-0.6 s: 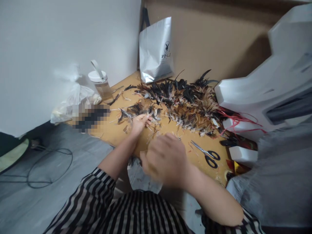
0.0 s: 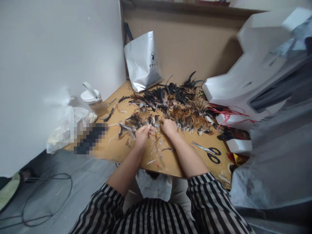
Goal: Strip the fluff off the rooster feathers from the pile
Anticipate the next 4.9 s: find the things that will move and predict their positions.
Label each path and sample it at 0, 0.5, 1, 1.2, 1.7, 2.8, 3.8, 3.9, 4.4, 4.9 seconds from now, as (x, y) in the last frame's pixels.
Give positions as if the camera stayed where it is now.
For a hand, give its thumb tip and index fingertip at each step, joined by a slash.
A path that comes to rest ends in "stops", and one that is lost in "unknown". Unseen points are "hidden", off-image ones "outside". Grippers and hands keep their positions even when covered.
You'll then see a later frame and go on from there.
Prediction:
slender brown rooster feather: hidden hidden hidden hidden (165, 120) (164, 117) (159, 122) (159, 122) hidden hidden
left hand: (151, 126)/(152, 127) (151, 126)/(152, 126) (149, 127)/(149, 127) (148, 127)/(149, 126) (154, 129)/(155, 128) (150, 126)/(151, 125) (157, 131)/(158, 131) (158, 131)/(158, 132) (153, 128)/(153, 129) (152, 127)/(152, 127)
right hand: (163, 124)/(162, 122) (168, 120)/(165, 118) (167, 126)/(162, 125) (168, 127)/(164, 126) (168, 127)/(165, 126) (168, 123)/(168, 120) (161, 128)/(161, 130) (161, 128)/(161, 130) (167, 123)/(165, 123) (163, 126)/(159, 125)

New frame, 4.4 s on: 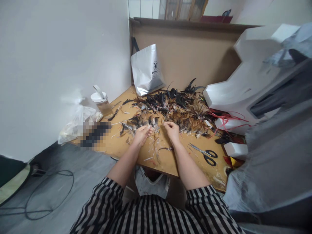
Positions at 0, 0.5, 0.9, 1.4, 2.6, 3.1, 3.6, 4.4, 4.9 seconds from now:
small bunch of brown rooster feathers: (149, 122) (148, 121) (150, 122) (152, 123) (151, 122) (151, 121) (151, 122) (144, 118) (143, 117)
left hand: (151, 127)/(152, 128) (150, 127)/(151, 127) (151, 128)/(152, 128) (153, 131)/(154, 130) (154, 130)/(155, 129) (154, 130)/(155, 131) (155, 130)/(156, 132) (145, 124)/(145, 124) (144, 124)/(145, 124)
right hand: (165, 124)/(163, 124) (162, 127)/(158, 126) (163, 124)/(160, 123) (159, 125)/(156, 123) (157, 125)/(157, 127) (155, 126)/(155, 127) (155, 127)/(155, 129) (155, 122)/(158, 125) (160, 121)/(161, 124)

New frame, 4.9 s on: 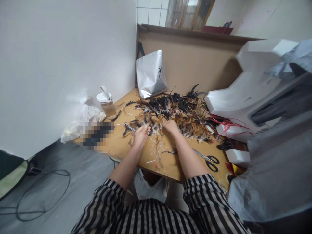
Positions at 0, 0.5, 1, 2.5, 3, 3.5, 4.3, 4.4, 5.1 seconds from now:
small bunch of brown rooster feathers: (147, 120) (150, 122) (149, 121) (151, 123) (154, 125) stops
fluffy brown rooster feather: (161, 121) (166, 125) hidden hidden hidden hidden hidden hidden hidden
left hand: (148, 126)/(149, 126) (151, 128)/(152, 127) (150, 127)/(150, 126) (151, 129)/(152, 128) (157, 132)/(158, 133) (158, 134)/(159, 135) (157, 132)/(158, 133) (158, 133)/(158, 134) (159, 133)/(159, 136)
right hand: (162, 124)/(164, 127) (169, 126)/(169, 130) (159, 133)/(159, 134) (157, 129)/(158, 131) (161, 130)/(163, 133) (159, 131)/(161, 133) stops

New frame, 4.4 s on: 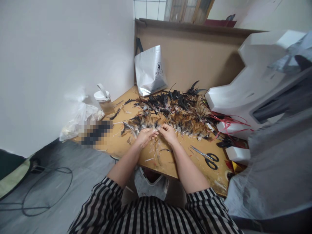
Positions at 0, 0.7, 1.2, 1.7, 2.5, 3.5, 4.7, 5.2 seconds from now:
fluffy brown rooster feather: hidden hidden hidden hidden (166, 124) (161, 122) (158, 122) hidden
right hand: (158, 128)/(160, 130) (157, 129)/(158, 131) (157, 131)/(161, 134) (157, 130)/(158, 131) (169, 124)/(169, 124) (165, 123)/(164, 125) (161, 126)/(162, 128) (159, 127)/(160, 128)

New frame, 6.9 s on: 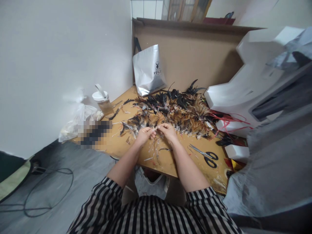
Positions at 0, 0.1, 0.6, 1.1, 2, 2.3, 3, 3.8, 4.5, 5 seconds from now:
left hand: (155, 130)/(155, 133) (154, 129)/(154, 132) (151, 127)/(151, 127) (151, 127)/(152, 128) (152, 128)/(152, 129) (152, 128)/(152, 128) (154, 130)/(156, 131) (152, 128)/(153, 129) (153, 129)/(153, 131) (155, 130)/(155, 133)
right hand: (158, 126)/(159, 128) (162, 125)/(162, 127) (162, 137)/(163, 136) (165, 134)/(165, 136) (157, 128)/(158, 131) (156, 130)/(157, 132) (157, 127)/(159, 129) (157, 126)/(158, 129) stops

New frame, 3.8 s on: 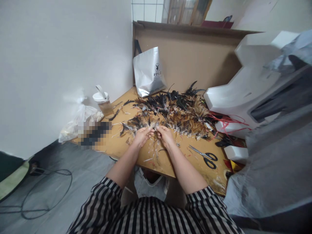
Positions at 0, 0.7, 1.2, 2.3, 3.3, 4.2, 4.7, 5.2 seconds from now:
small bunch of brown rooster feathers: (152, 123) (152, 123) (152, 123) (154, 123) (146, 120) (142, 120) stops
left hand: (152, 129)/(153, 130) (153, 129)/(153, 132) (155, 131)/(155, 134) (156, 133)/(156, 137) (144, 125)/(144, 125) stops
right hand: (157, 127)/(158, 130) (157, 127)/(158, 129) (156, 128)/(157, 129) (155, 131)/(161, 135) (159, 138)/(157, 138) (160, 150)/(159, 152) (163, 144)/(164, 145) (162, 145)/(162, 147)

